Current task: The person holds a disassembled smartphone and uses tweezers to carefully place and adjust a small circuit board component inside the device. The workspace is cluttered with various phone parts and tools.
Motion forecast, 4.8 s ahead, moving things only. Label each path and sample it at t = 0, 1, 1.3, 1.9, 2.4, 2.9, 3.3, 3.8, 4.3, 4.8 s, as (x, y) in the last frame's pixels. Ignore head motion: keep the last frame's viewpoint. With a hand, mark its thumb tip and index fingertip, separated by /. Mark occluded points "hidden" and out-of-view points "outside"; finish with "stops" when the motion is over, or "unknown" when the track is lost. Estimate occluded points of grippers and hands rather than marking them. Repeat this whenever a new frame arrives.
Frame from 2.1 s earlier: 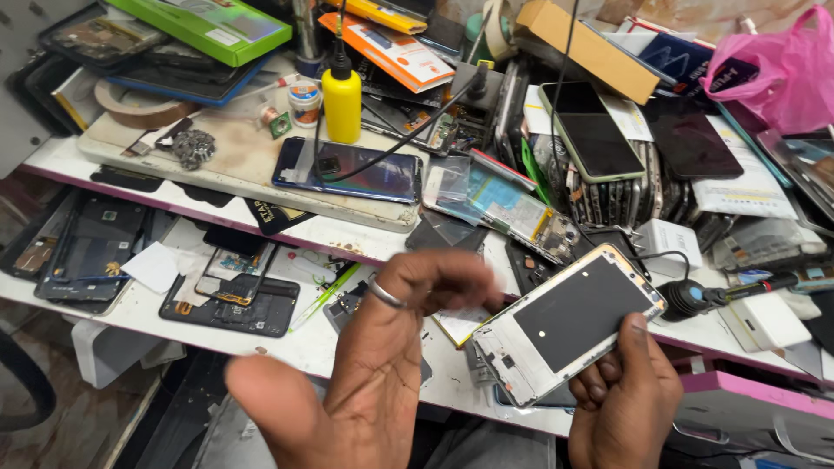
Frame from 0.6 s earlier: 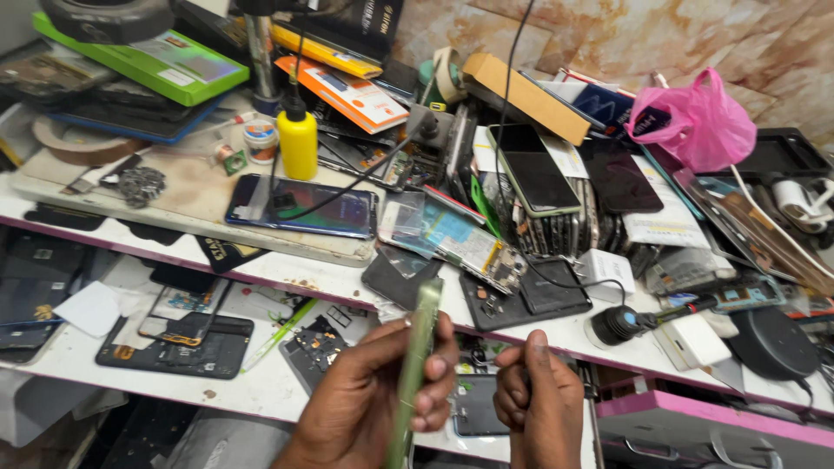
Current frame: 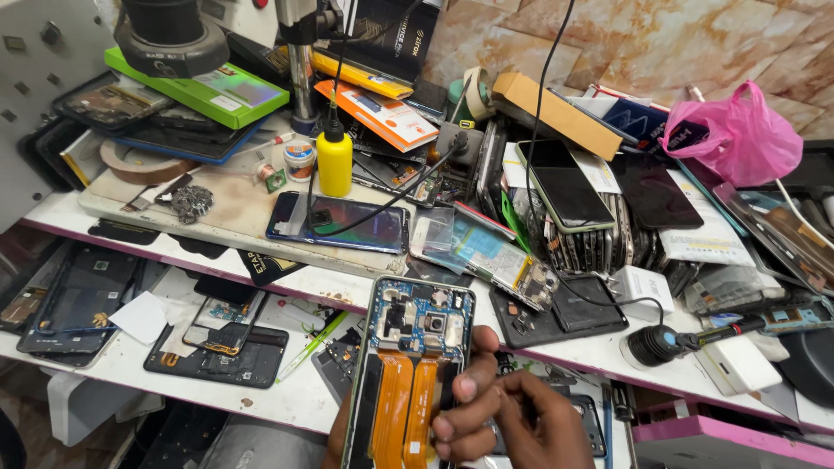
green-framed disassembled smartphone: (410, 384) (317, 349) (314, 350) (332, 357) (335, 391) (311, 383) (323, 382) (303, 403) outside outside
left hand: (401, 339)/(490, 342) (294, 278)/(346, 279) (286, 280)/(341, 279) (274, 257)/(347, 247) (238, 267)/(355, 240) (199, 267)/(325, 229) (192, 286)/(317, 223) (160, 324)/(304, 239) (243, 264)/(358, 266) (396, 412)/(454, 424)
right hand: (496, 397)/(492, 389) (441, 394)/(439, 380) (445, 386)/(450, 375) (443, 394)/(436, 396) (488, 438)/(491, 432) outside/(496, 464) (471, 466)/(472, 454) outside (563, 413)/(552, 421) (480, 411)/(464, 432)

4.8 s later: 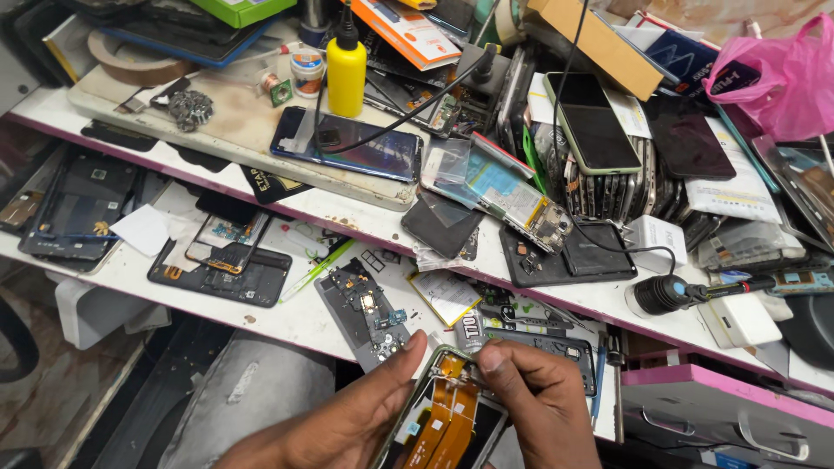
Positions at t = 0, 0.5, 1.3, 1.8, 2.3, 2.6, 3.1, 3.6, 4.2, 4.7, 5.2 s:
green-framed disassembled smartphone: (437, 430) (404, 420) (395, 422) (393, 432) (390, 437) (388, 436) (391, 437) (395, 442) stops
left hand: (408, 347)/(464, 365) (384, 327)/(447, 353) (397, 346)/(450, 363) (408, 408)/(445, 400) (421, 395)/(451, 412) (398, 357)/(441, 400) (385, 340)/(450, 380) (396, 353)/(458, 393) (396, 386)/(442, 395) (402, 386)/(451, 397) (396, 387)/(438, 396)
right hand: (490, 356)/(471, 374) (419, 379)/(435, 338) (423, 404)/(431, 395) (460, 377)/(469, 354) (439, 398)/(441, 384) (434, 399)/(436, 397) (438, 399)/(439, 388) (451, 390)/(450, 381) (453, 380)/(457, 365) (448, 390)/(450, 372) (452, 391)/(460, 367)

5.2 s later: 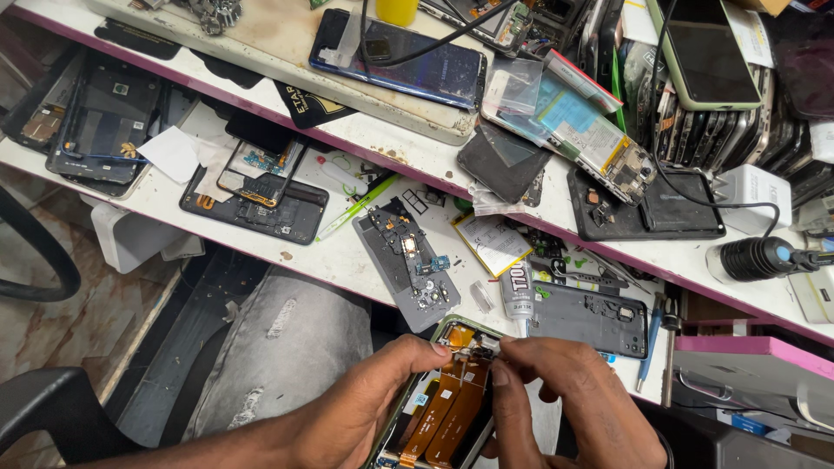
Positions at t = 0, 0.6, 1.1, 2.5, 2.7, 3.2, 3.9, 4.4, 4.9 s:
green-framed disassembled smartphone: (438, 410) (435, 409) (434, 411) (431, 400) (436, 400) (438, 396) (440, 403) (389, 361) (407, 360)
left hand: (435, 351)/(479, 362) (438, 355)/(491, 377) (433, 353)/(473, 379) (434, 345)/(476, 372) (427, 402)/(456, 361) (431, 394)/(447, 358) (444, 381)/(467, 365) (379, 264)/(437, 310) (418, 287)/(467, 329)
right hand: (500, 363)/(513, 338) (492, 370)/(513, 350) (488, 369)/(514, 347) (500, 361)/(497, 336) (492, 365)/(489, 344) (489, 364)/(490, 347) (484, 375)/(508, 337) (466, 287)/(463, 271) (441, 305)/(446, 255)

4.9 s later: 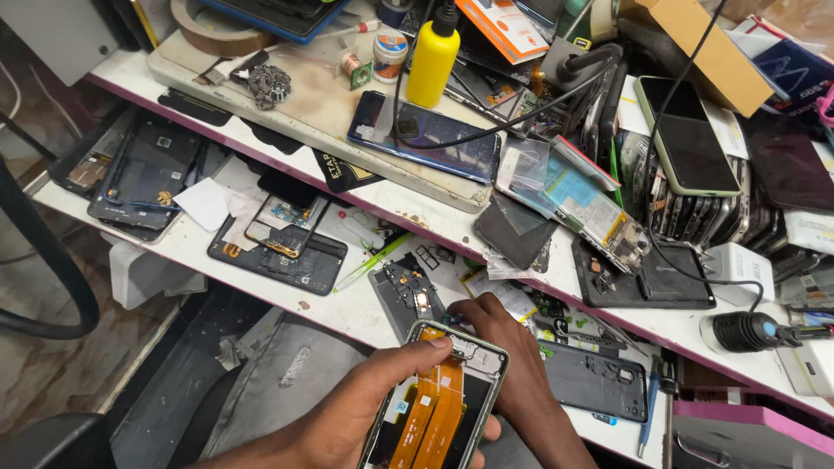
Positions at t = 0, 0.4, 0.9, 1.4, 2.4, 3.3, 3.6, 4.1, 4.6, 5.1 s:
small blue circuit board: (450, 319) (469, 300) (504, 336) (487, 344) (527, 352) (520, 381) (531, 361) (518, 361) (506, 351) (501, 342)
left hand: (438, 344)/(481, 385) (425, 389)/(469, 379) (436, 371)/(472, 361) (428, 389)/(455, 360) (421, 381)/(468, 372) (424, 376)/(479, 381) (422, 396)/(475, 369) (425, 389)/(466, 366) (429, 377)/(483, 379) (428, 372)/(477, 376)
right hand: (450, 357)/(455, 309) (474, 318)/(482, 312) (513, 370)/(518, 327) (508, 371)/(513, 333) (547, 377)/(554, 295) (540, 386)/(558, 383) (538, 375)/(561, 354) (531, 374)/(524, 316) (539, 361)/(562, 356) (520, 373)/(531, 345)

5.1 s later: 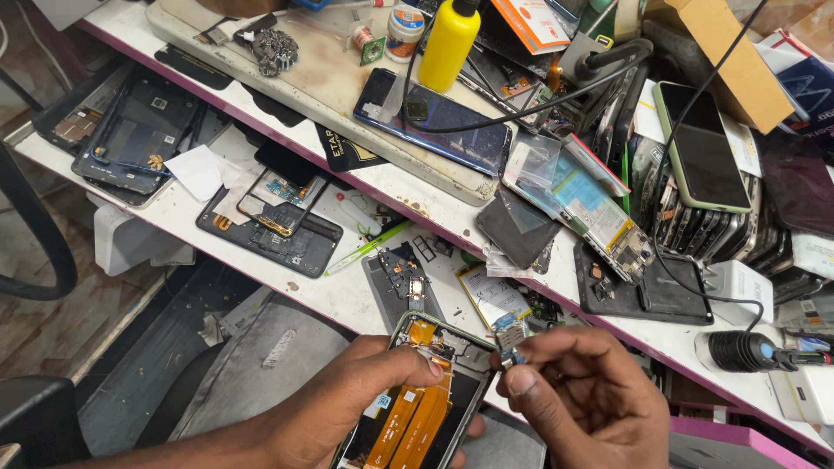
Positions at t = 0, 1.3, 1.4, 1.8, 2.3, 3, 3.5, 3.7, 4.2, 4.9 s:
green-framed disassembled smartphone: (412, 408) (411, 411) (412, 411) (409, 411) (410, 411) (399, 424) stops
small blue circuit board: (511, 343) (494, 359) (493, 350) (480, 341) (491, 334) (447, 347) (437, 347) stops
left hand: (429, 366)/(477, 375) (436, 366)/(470, 379) (437, 367)/(469, 382) (438, 364)/(474, 373) (437, 374)/(470, 379) (434, 369)/(450, 391) (446, 371)/(460, 383) (450, 364)/(463, 379) (451, 364)/(465, 376) (450, 364)/(454, 360)
right hand: (520, 376)/(534, 349) (532, 358)/(530, 335) (530, 357)/(531, 334) (509, 377)/(513, 340) (509, 360)/(512, 337) (478, 365)/(470, 347) (466, 365)/(460, 347) (471, 365)/(463, 346) (467, 355)/(454, 344) (478, 355)/(458, 349)

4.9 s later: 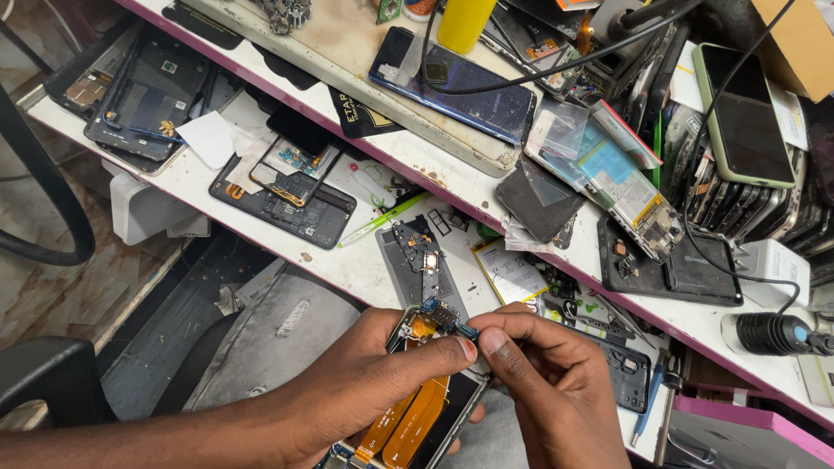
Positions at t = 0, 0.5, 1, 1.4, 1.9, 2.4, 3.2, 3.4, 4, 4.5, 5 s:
green-framed disassembled smartphone: (404, 404) (402, 402) (402, 403) (412, 400) (408, 397) (413, 391) (423, 377) (425, 384) (436, 395) stops
small blue circuit board: (448, 320) (443, 323) (443, 329) (448, 326) (442, 318) (441, 318) (446, 331) (447, 323) (450, 331) stops
left hand: (464, 343)/(467, 339) (467, 341)/(472, 347) (470, 350)/(480, 348) (460, 339)/(455, 309) (441, 324)/(439, 312) (440, 322)/(438, 305) (441, 337)/(439, 320) (437, 326)/(437, 311) (434, 335)/(433, 324) (437, 338)/(433, 329) (440, 343)/(438, 332)
right hand: (493, 335)/(472, 328) (490, 336)/(472, 327) (487, 335)/(472, 330) (486, 327)/(473, 325) (480, 328)/(464, 317) (462, 357)/(463, 316) (473, 349)/(470, 317) stops

